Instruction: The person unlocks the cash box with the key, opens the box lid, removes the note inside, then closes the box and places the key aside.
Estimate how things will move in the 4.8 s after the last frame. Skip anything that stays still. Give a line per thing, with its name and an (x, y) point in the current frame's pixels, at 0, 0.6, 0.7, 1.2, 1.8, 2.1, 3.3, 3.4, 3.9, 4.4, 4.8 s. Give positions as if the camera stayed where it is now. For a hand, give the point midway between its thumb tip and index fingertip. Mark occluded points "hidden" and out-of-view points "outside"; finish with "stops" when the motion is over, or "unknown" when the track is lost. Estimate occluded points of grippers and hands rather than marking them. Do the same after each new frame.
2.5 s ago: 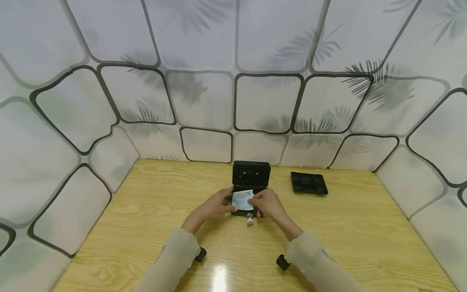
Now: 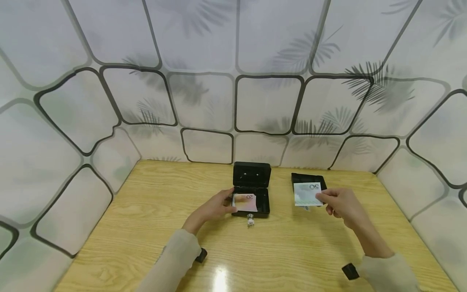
blue-green 50 banknote: (308, 194) (297, 206) (296, 207) (290, 211) (286, 211) stops
right hand: (315, 197) (305, 209) (304, 210) (297, 215) (297, 216) (296, 216) (294, 202) (291, 200) (268, 197) (255, 199) (253, 204)

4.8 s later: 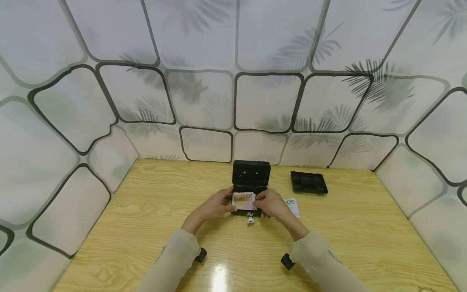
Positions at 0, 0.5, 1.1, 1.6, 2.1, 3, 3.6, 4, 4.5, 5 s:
pink-orange 20 banknote: (244, 201) (244, 201) (244, 200) (244, 199) (246, 198) (258, 187) (279, 187) (293, 189) (313, 195) (318, 203)
right hand: (252, 203) (251, 203) (250, 201) (251, 202) (253, 199) (267, 189) (286, 190) (301, 191) (321, 196) (325, 204)

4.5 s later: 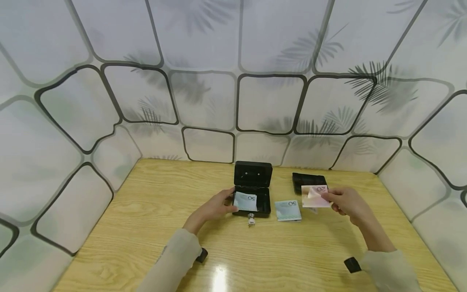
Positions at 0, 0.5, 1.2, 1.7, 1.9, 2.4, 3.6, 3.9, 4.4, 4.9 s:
pink-orange 20 banknote: (315, 196) (320, 205) (315, 211) stops
right hand: (323, 198) (326, 206) (320, 211) (318, 210) (318, 210) (321, 208) (265, 195) (257, 197) (253, 206) (252, 205)

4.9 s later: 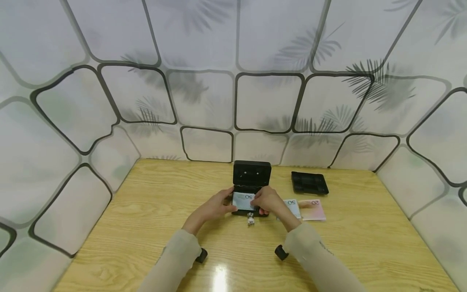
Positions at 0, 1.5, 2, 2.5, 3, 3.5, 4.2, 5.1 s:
blue-green 50 banknote: (244, 201) (244, 200) (244, 201) (243, 200) (243, 198) (247, 193) (255, 186) (282, 183)
right hand: (252, 204) (255, 203) (254, 203) (250, 197) (250, 200) (255, 196) (262, 189) (290, 185)

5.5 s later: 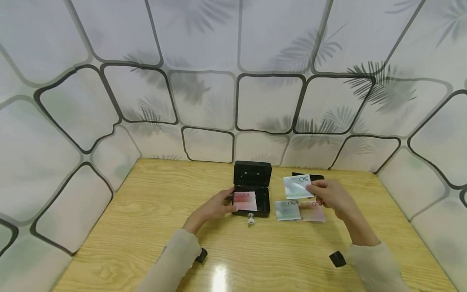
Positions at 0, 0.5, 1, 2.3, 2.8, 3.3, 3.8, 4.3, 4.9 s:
blue-green 50 banknote: (298, 187) (320, 189) (346, 193) (340, 211) stops
right hand: (306, 190) (328, 191) (354, 193) (347, 213) (347, 213) (350, 202) (321, 196) (286, 194) (261, 194)

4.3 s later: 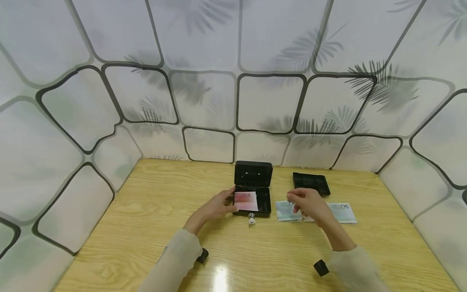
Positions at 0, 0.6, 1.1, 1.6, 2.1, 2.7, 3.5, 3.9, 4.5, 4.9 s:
red-pink 100 banknote: (246, 201) (246, 201) (246, 201) (246, 200) (244, 199) (245, 197) (251, 190) (258, 187) (277, 184) (292, 188)
right hand: (287, 194) (262, 194) (256, 197) (254, 198) (251, 201) (252, 200) (261, 193) (269, 192) (287, 188) (302, 193)

